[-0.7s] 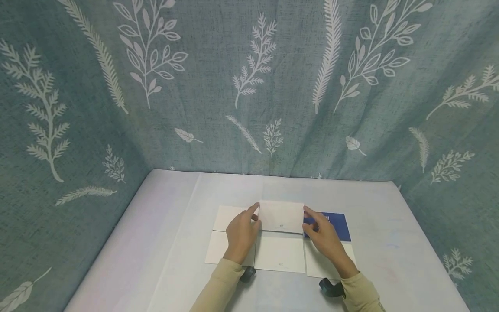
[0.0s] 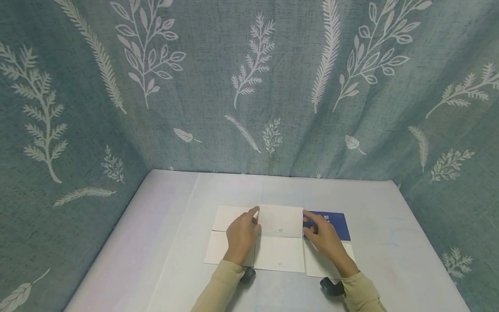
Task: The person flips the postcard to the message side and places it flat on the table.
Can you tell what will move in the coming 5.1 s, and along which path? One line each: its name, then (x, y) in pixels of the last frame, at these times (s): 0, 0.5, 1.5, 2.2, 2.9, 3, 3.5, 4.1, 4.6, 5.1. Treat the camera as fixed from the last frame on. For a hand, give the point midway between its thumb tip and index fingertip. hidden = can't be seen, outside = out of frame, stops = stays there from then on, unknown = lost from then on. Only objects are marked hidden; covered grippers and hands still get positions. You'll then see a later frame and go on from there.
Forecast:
left hand: (250, 215) (249, 219) (253, 219) (278, 223) (303, 224) (305, 224) (305, 229) stops
right hand: (297, 219) (296, 221) (301, 223) (330, 220) (341, 225) (340, 225) (336, 223) (338, 222) stops

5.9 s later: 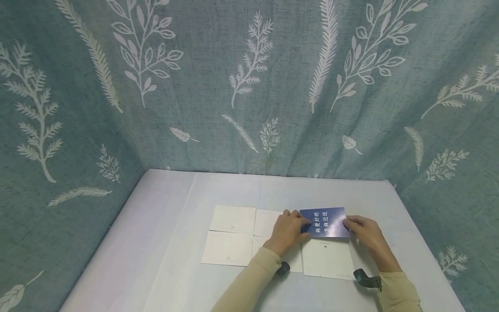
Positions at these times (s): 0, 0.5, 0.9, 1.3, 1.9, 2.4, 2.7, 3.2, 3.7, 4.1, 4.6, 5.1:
blue postcard with white back: (324, 223) (332, 217) (329, 212) (323, 216) (322, 218) (321, 221) (320, 222) (321, 220) (321, 218) (320, 220) (320, 223) (320, 218)
left hand: (302, 228) (291, 211) (289, 202) (294, 212) (292, 213) (291, 215) (290, 217) (290, 215) (291, 215) (287, 215) (290, 218) (291, 216)
right hand: (337, 219) (348, 216) (345, 212) (338, 215) (336, 216) stops

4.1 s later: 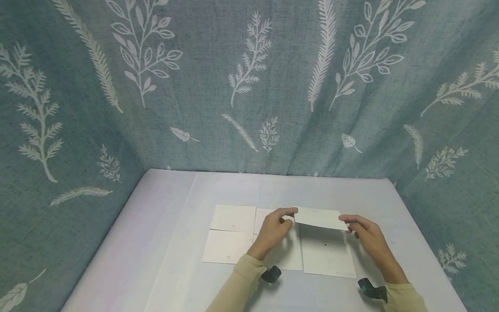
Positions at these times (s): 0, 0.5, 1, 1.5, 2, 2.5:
left hand: (287, 214) (290, 217) (291, 215) (294, 215) (296, 219) (295, 221)

